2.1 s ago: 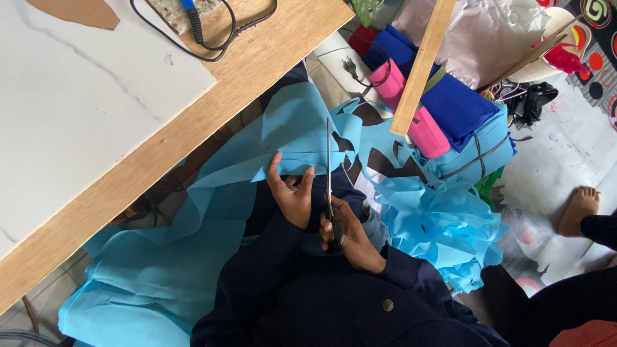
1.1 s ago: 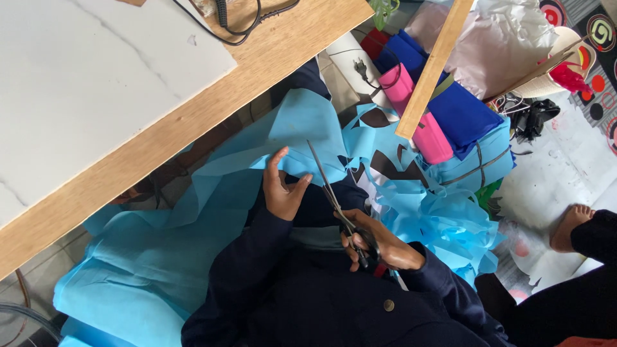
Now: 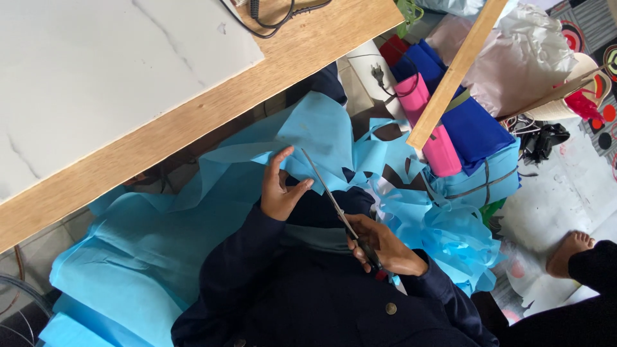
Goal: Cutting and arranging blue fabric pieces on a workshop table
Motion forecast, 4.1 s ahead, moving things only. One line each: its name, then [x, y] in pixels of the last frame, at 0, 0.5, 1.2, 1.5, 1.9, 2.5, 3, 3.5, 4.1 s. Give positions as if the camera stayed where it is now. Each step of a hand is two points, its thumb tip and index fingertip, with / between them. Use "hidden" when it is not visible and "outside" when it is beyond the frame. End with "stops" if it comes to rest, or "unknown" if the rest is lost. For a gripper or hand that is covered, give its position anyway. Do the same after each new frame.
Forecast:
black-handled scissors: [343, 217] [338, 222] [333, 221] [331, 222] [331, 222] [330, 221] [329, 221] [334, 226] [418, 92]
light blue fabric sheet: [301, 147] [297, 151] [295, 157] stops
left hand: [309, 181]/[288, 149] [304, 186]/[284, 151] [307, 193]/[286, 153] [306, 193]/[285, 152] [304, 194]/[284, 152] [309, 197]/[283, 150] [307, 199]/[280, 149] [303, 198]/[278, 148] [299, 193]/[267, 141]
right hand: [353, 248]/[337, 218] [348, 261]/[336, 223] [342, 257]/[332, 221] [342, 258]/[331, 223] [341, 259]/[331, 223] [336, 255]/[328, 222] [337, 258]/[327, 222] [345, 259]/[333, 231] [414, 139]/[422, 100]

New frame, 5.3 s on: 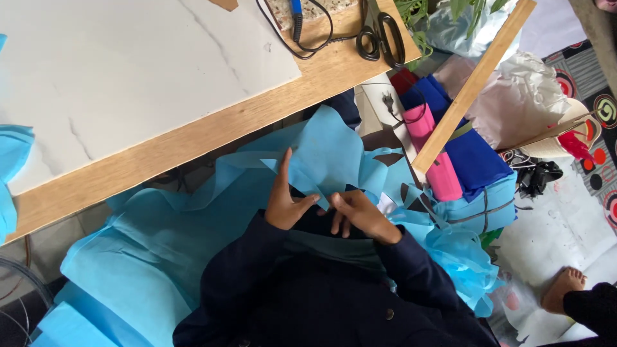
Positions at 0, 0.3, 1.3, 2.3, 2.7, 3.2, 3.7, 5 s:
black-handled scissors: [375, 19] [375, 19] [375, 19] [375, 19] [375, 19] [375, 19] [375, 19] [357, 246]
light blue fabric sheet: [311, 160] [310, 160] [302, 177] [301, 177] [301, 176] [300, 174] [304, 168] [297, 166]
left hand: [318, 192]/[287, 147] [316, 192]/[286, 151] [273, 179]/[232, 164] [278, 189]/[264, 171] [275, 188]/[262, 171] [288, 197]/[261, 166] [287, 194]/[260, 163] [274, 187]/[252, 156]
right hand: [331, 191]/[329, 213] [317, 202]/[320, 211] [307, 216]/[312, 227] [305, 217]/[310, 227] [302, 218]/[307, 229] [304, 215]/[310, 225] [390, 92]/[400, 92] [381, 276]/[354, 256]

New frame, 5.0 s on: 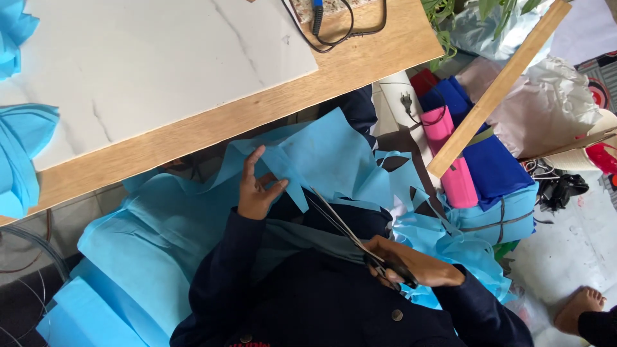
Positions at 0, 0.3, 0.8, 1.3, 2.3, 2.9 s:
black-handled scissors: [361, 246] [335, 228] [319, 219] [317, 220] stops
left hand: [282, 181]/[262, 149] [289, 188]/[264, 152] [295, 196]/[270, 160] stops
right hand: [382, 277]/[358, 255] [353, 253]/[332, 237] [333, 249]/[318, 225] [333, 252]/[316, 226] [330, 257]/[318, 225] [326, 259]/[317, 227]

